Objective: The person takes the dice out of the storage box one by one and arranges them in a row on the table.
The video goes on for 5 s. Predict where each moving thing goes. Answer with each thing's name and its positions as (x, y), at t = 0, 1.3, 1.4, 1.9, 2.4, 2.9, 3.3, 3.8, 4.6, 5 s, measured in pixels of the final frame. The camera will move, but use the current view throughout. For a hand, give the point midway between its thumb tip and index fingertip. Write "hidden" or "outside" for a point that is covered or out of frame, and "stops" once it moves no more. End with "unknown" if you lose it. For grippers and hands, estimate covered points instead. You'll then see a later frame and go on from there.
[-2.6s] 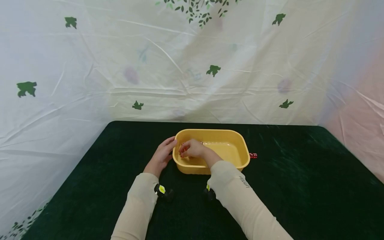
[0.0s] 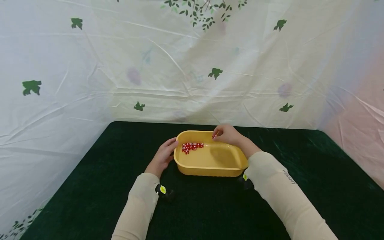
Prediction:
red die with white pips: (214, 137) (256, 145) (257, 147) (260, 154) (259, 158) stops
right hand: (214, 138) (255, 146) (256, 148) (259, 154) (258, 157) (258, 157) (259, 154) (257, 140) (222, 130) (210, 133)

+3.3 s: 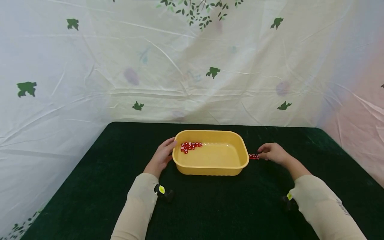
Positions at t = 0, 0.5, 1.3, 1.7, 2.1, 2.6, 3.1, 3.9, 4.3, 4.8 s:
right hand: (258, 153) (256, 138) (221, 129) (209, 133) (203, 135) (200, 140) (200, 143) (201, 146) stops

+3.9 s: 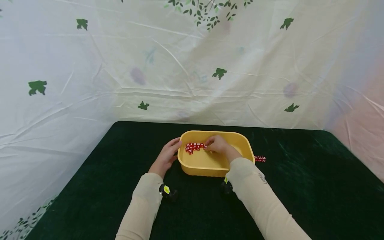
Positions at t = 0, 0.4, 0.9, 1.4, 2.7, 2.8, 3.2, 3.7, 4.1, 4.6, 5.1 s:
red die with white pips: (205, 146) (205, 146) (206, 145) (212, 141) (242, 132) (246, 134) (257, 140) (266, 150) (268, 158) (268, 161) (267, 161)
right hand: (205, 148) (205, 148) (207, 146) (212, 142) (242, 133) (246, 134) (257, 140) (266, 150) (268, 157) (268, 159) (267, 160)

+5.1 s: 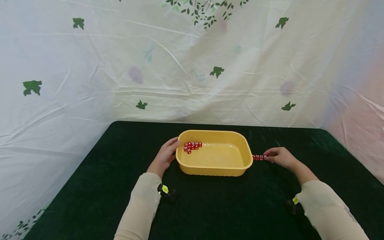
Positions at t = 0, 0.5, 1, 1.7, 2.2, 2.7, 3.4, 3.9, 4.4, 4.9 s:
right hand: (265, 156) (266, 152) (259, 135) (235, 125) (219, 130) (209, 137) (201, 143) stops

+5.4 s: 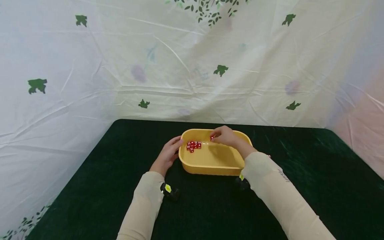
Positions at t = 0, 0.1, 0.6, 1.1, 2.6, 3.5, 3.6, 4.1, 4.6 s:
red die with white pips: (212, 138) (215, 137) (231, 132) (255, 137) (271, 156) stops
right hand: (211, 139) (214, 138) (231, 133) (255, 137) (271, 155) (271, 145) (270, 142) (261, 128) (244, 125)

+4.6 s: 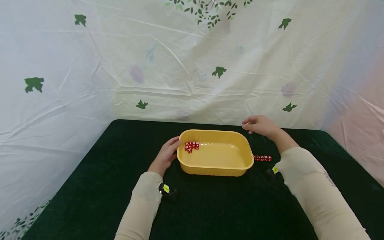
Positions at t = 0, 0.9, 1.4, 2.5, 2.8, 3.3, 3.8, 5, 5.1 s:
red die with white pips: (197, 147) (197, 147) (197, 147) (198, 147) (198, 148) (199, 147) (200, 146) (235, 131) (240, 131)
right hand: (242, 126) (213, 132) (201, 140) (197, 147) (198, 149) (198, 150) (199, 148) (235, 132) (240, 132)

